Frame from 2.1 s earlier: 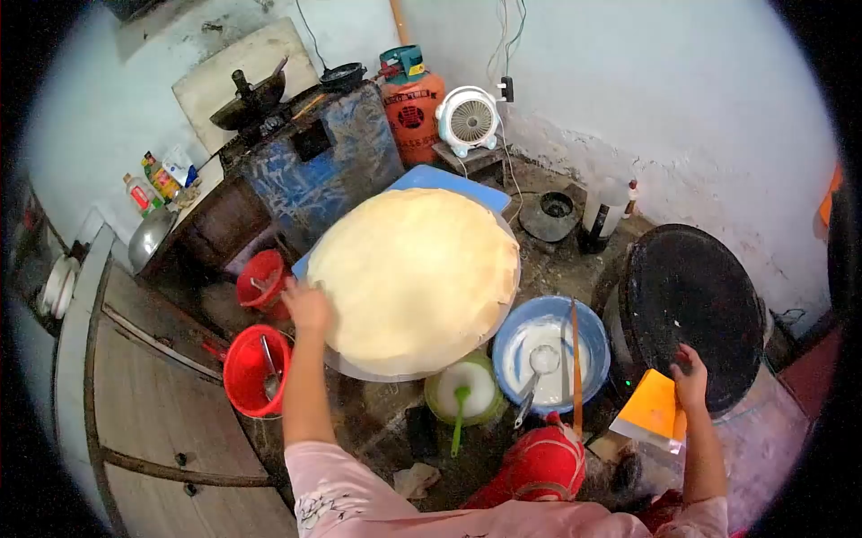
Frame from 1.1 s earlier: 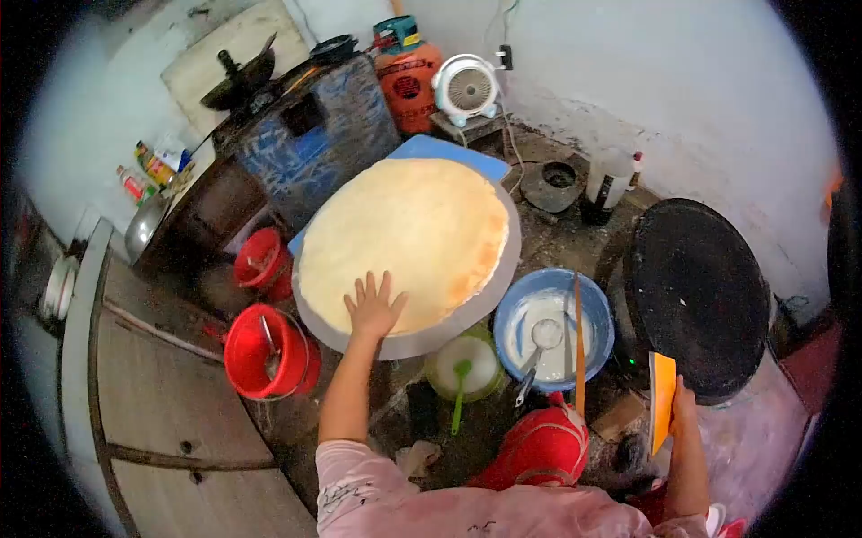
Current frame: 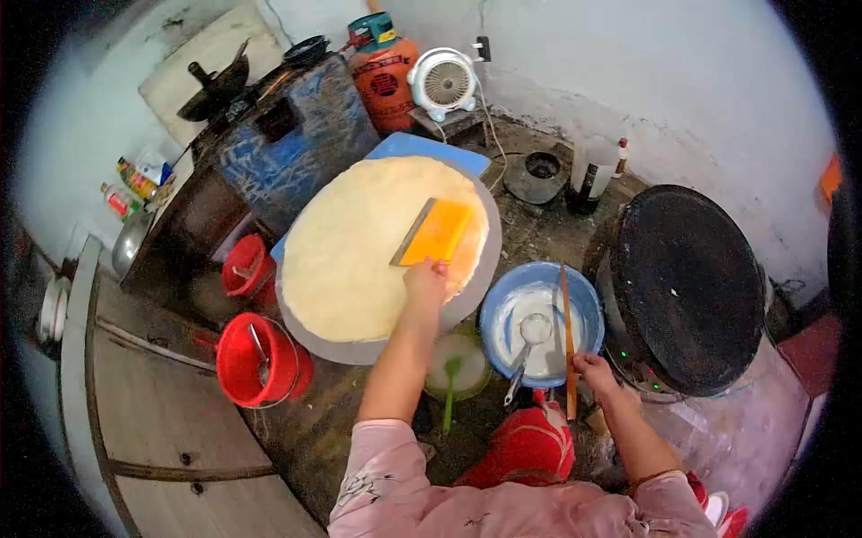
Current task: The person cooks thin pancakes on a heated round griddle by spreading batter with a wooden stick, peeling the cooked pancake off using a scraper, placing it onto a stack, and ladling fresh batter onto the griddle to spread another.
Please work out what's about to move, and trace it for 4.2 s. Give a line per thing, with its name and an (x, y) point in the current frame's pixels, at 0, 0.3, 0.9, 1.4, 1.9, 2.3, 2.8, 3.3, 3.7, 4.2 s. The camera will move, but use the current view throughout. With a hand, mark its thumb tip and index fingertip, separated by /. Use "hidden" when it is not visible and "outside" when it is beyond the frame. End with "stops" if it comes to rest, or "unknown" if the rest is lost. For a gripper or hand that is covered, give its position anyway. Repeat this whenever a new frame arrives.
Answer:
long wooden spreading stick: (567, 339) (566, 339) (716, 350) (638, 324) (720, 365) (741, 327) (599, 298) (508, 368) (501, 370) (595, 367)
left hand: (428, 258)/(430, 255) (433, 286)/(438, 279) (472, 416)/(473, 408) (492, 420)/(496, 413) (484, 418)/(487, 410) (475, 417)/(479, 408) (454, 416)/(453, 411) (462, 408)/(456, 400) (460, 411)/(456, 408) (517, 370)/(528, 382)
right hand: (573, 357)/(569, 360) (563, 387)/(585, 379) (676, 397)/(694, 378) (665, 366)/(669, 337) (684, 421)/(703, 400) (714, 368)/(729, 356) (647, 326)/(635, 308) (548, 377)/(551, 377) (537, 383)/(534, 378) (640, 429)/(642, 427)

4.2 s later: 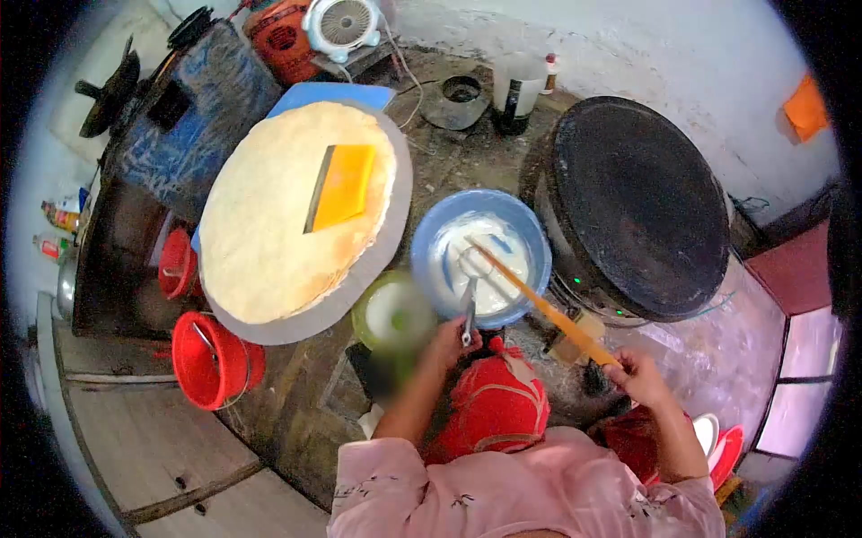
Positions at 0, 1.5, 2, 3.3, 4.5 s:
long wooden spreading stick: (543, 305) (613, 299) (608, 300) (615, 291) (658, 277)
metal ladle: (471, 288) (470, 300) (496, 300) (506, 270) (554, 167)
left hand: (460, 314)/(475, 325) (459, 319)/(452, 322) (473, 320)/(464, 325) (488, 312)/(501, 315) (550, 225)/(564, 233)
right hand: (607, 370)/(609, 367) (653, 388)/(657, 379) (650, 391)/(655, 381) (650, 385)/(653, 378) (681, 377)/(684, 360)

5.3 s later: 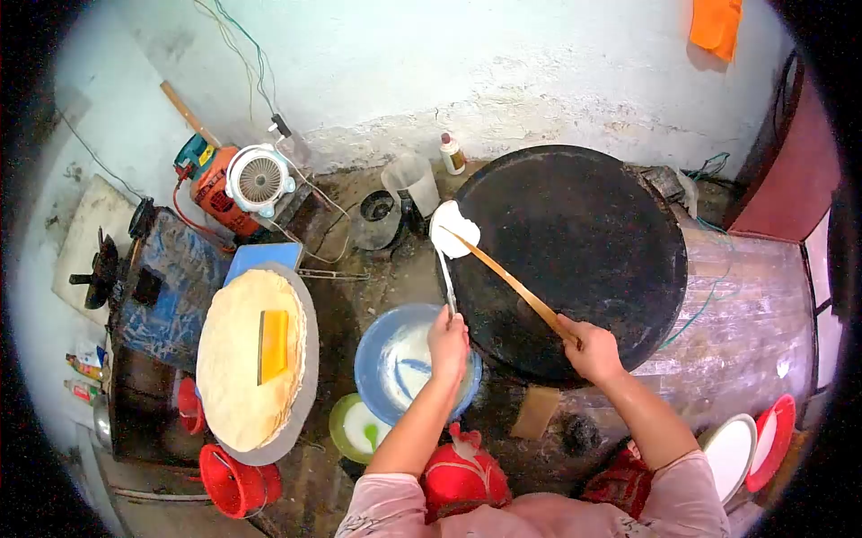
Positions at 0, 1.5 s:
long wooden spreading stick: (512, 282) (503, 240)
metal ladle: (446, 264) (403, 349)
left hand: (460, 314)/(463, 308) (394, 399)/(410, 387)
right hand: (571, 342)/(563, 317) (562, 284)/(548, 264)

